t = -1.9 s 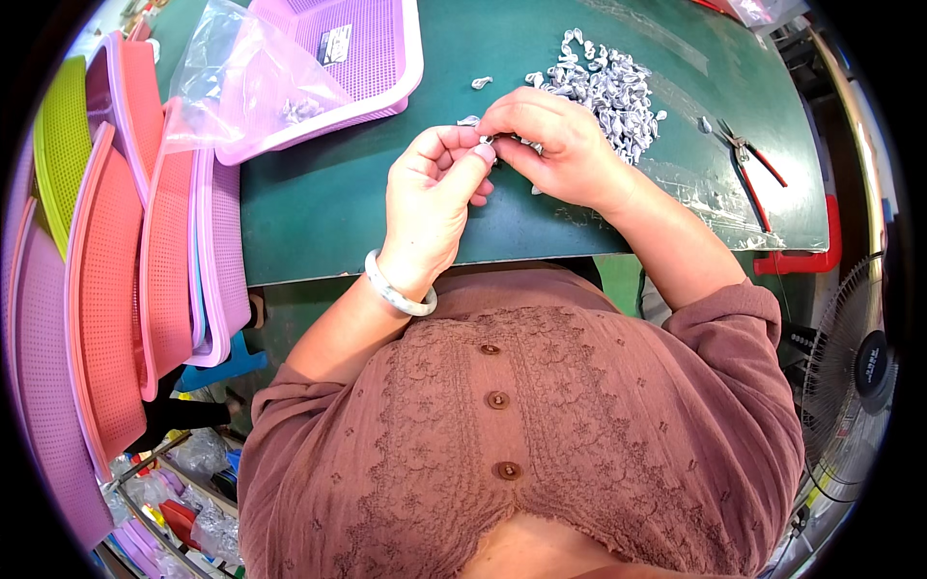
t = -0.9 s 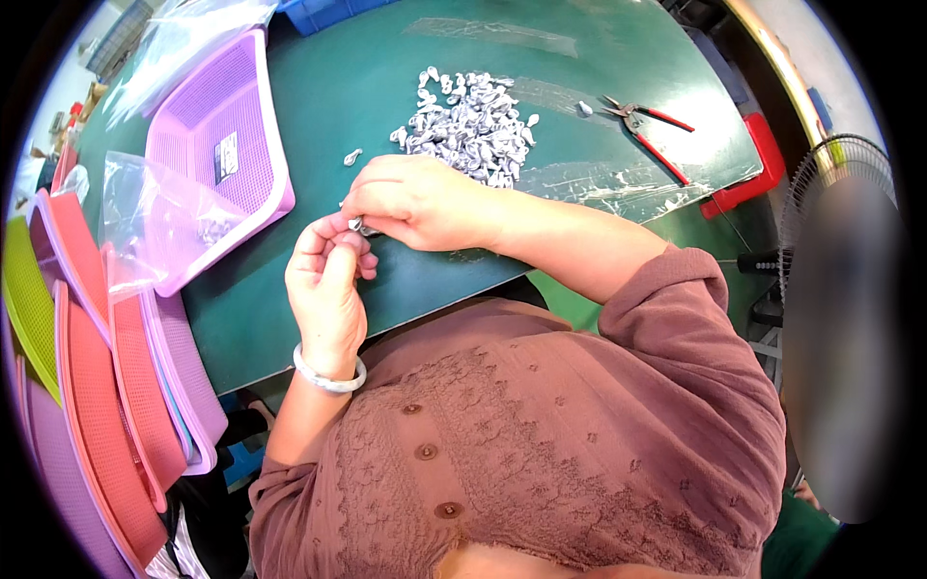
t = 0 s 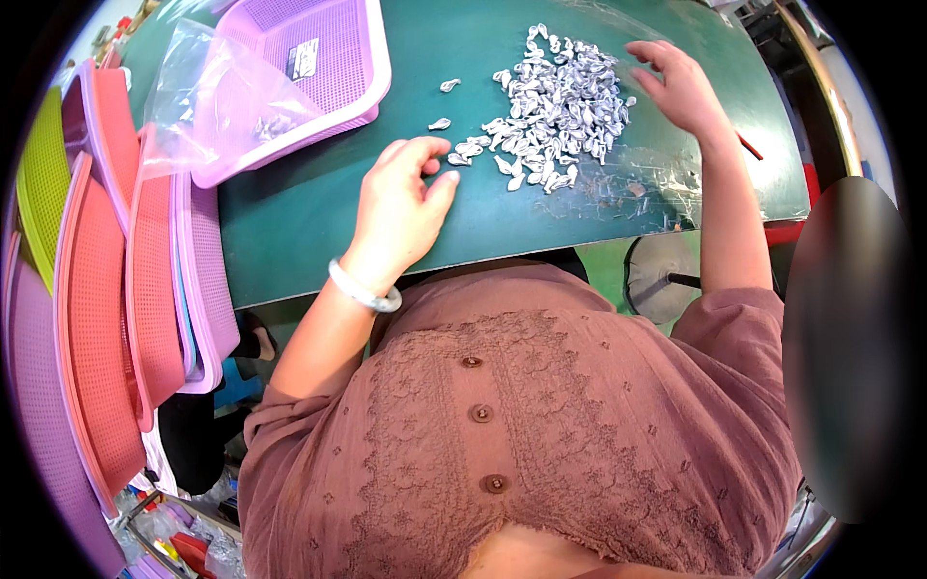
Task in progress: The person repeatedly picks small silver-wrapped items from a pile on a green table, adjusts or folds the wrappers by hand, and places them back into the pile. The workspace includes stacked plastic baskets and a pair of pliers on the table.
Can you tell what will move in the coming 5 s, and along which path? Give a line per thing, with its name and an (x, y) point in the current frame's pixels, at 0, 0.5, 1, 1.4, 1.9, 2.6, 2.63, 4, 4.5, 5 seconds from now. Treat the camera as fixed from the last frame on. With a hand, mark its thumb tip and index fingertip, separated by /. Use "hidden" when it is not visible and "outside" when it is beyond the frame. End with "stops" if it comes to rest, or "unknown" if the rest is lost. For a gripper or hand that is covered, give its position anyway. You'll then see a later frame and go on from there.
small silver item: (458, 159) (446, 165) (453, 173) (450, 175) (453, 178) (459, 182) (458, 183) (464, 187) (428, 189) (396, 193)
left hand: (450, 176)/(444, 149) (448, 171)/(446, 161) (451, 173)/(454, 161) (443, 173)/(460, 167) (441, 174)/(465, 174) (442, 179)/(471, 190) (441, 179)/(471, 191) (468, 195)/(459, 183) (423, 179)/(425, 167) (428, 179)/(430, 166)
right hand: (639, 69)/(633, 49) (523, 155)/(505, 116) (468, 180)/(460, 130) (466, 182)/(455, 132) (470, 183)/(459, 134) (477, 175)/(458, 130) (476, 174)/(458, 130) (479, 187)/(463, 142) (485, 168)/(464, 136) (475, 165)/(448, 135)

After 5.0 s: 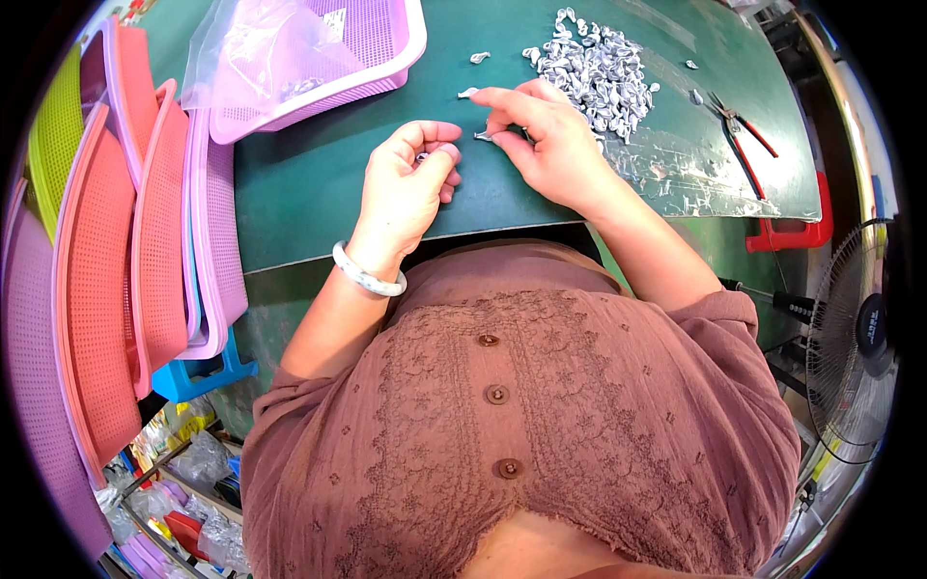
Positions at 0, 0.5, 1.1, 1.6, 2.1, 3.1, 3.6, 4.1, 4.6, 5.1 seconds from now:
left hand: (455, 145)/(457, 133) (459, 149)/(461, 137) (479, 155)/(480, 137) (480, 153)/(479, 136) (478, 137)/(485, 123) (482, 151)/(477, 138) (475, 150)/(472, 139) (472, 150)/(471, 138) (466, 143)/(467, 142) (468, 141)/(476, 151)
right hand: (503, 134)/(478, 103) (499, 143)/(479, 97) (500, 138)/(493, 88) (502, 137)/(490, 92) (502, 136)/(482, 100) (499, 140)/(481, 103) (503, 138)/(490, 95) stops

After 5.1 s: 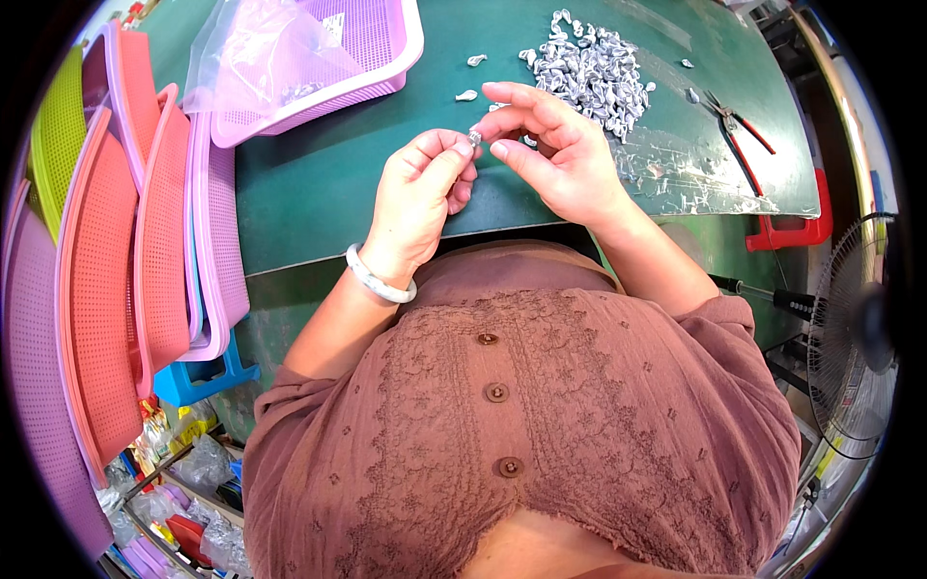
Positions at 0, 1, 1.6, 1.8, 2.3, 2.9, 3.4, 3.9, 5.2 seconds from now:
small silver item: (435, 160) (451, 163) (436, 173) (433, 174) (430, 176) (413, 161) (440, 186) (437, 188) (455, 190)
small silver item: (466, 96) (466, 96) (456, 105) (452, 105) (439, 111) (457, 142) (459, 145) (605, 75) (694, 101)
left hand: (466, 142)/(474, 153) (437, 143)/(434, 158) (438, 137)/(445, 131) (435, 138)/(442, 132) (434, 139)/(439, 134) (449, 139)/(452, 140) (444, 140)/(458, 146) (444, 141)/(463, 142) (468, 149)/(483, 146)
right hand: (499, 145)/(489, 92) (494, 99)/(473, 64) (474, 105)/(452, 74) (469, 113)/(448, 79) (459, 113)/(440, 71) (470, 147)/(458, 81) (471, 153)/(466, 85) (601, 88)/(605, 49) (499, 110)/(488, 74)

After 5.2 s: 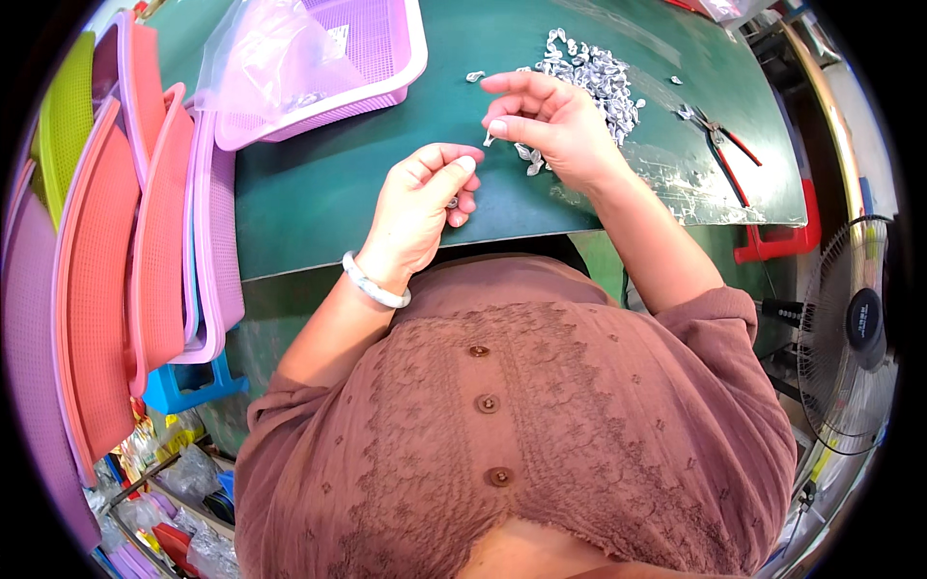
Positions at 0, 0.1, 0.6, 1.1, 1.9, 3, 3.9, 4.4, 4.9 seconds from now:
small silver item: (490, 136) (489, 139) (493, 154) (500, 159) (494, 161) (480, 163) (363, 162) stops
small silver item: hidden hidden hidden hidden hidden hidden (532, 168) (511, 171) (505, 175)
left hand: (466, 161)/(480, 159) (469, 162)/(484, 161) (478, 162)/(488, 172) (487, 169)/(496, 175) (480, 165)/(488, 173) (461, 163)/(461, 164) (372, 164)/(363, 156) (500, 189)/(501, 185) (498, 185)/(493, 179)
right hand: (496, 125)/(486, 89) (498, 126)/(487, 91) (507, 142)/(491, 120) (511, 149)/(496, 121) (507, 155)/(501, 121) (509, 168)/(508, 111) (538, 175)/(533, 132) (525, 172)/(522, 127) (517, 174)/(509, 134)

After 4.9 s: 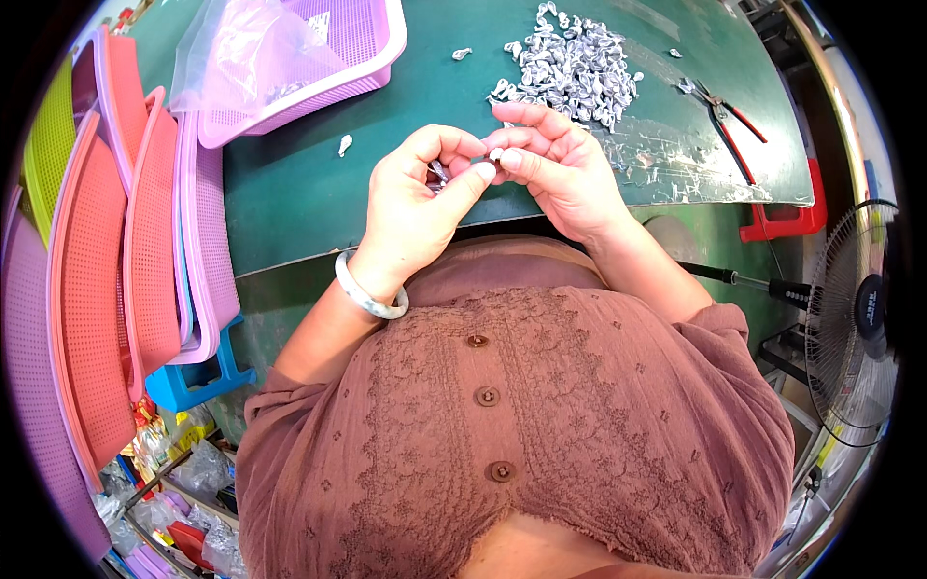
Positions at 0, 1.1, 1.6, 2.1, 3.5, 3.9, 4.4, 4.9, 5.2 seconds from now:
small silver item: (495, 155) (490, 162) (492, 165) (499, 170) (479, 159) (450, 146) (441, 150) (440, 154) (439, 158)
small silver item: hidden hidden hidden hidden hidden (508, 128) (508, 128) (504, 131) (636, 66)
left hand: (488, 165)/(483, 159) (483, 173)/(482, 161) (486, 176)/(485, 162) (491, 178)/(489, 172) (469, 158)/(475, 159) (437, 146)/(446, 150) (430, 148)/(441, 150) (432, 149)/(443, 151) (424, 150)/(437, 147)
right hand: (508, 153)/(499, 112) (503, 157)/(487, 124) (500, 156)/(482, 125) (501, 155)/(479, 125) (492, 171)/(489, 117) (543, 125)/(539, 79) (515, 140)/(505, 89) (513, 139)/(502, 92) (641, 66)/(645, 31)

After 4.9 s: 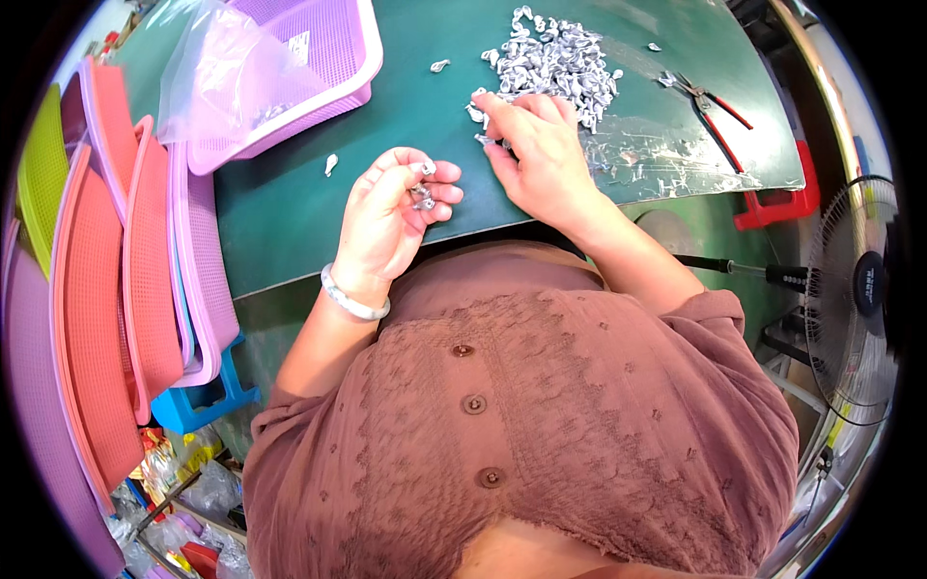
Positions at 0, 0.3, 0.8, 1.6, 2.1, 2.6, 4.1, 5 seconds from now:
small silver item: (485, 140) (614, 64) (642, 72) stops
small silver item: (508, 140) (508, 140) (508, 140) (476, 160) (476, 161) (474, 167) (470, 167) hidden
left hand: (416, 163)/(426, 164) (408, 165)/(420, 160) (426, 161)/(440, 155) (454, 174)/(466, 159) (461, 174)/(470, 160) (460, 169)/(463, 166) (467, 177)/(467, 157) (411, 154)/(430, 154)
right hand: (496, 147)/(481, 102) (620, 63)/(621, 28) (557, 115)/(554, 78) (487, 171)/(487, 105) (485, 171)/(481, 103) (483, 172)/(473, 111) (479, 173)/(479, 107) (465, 149)/(454, 100)

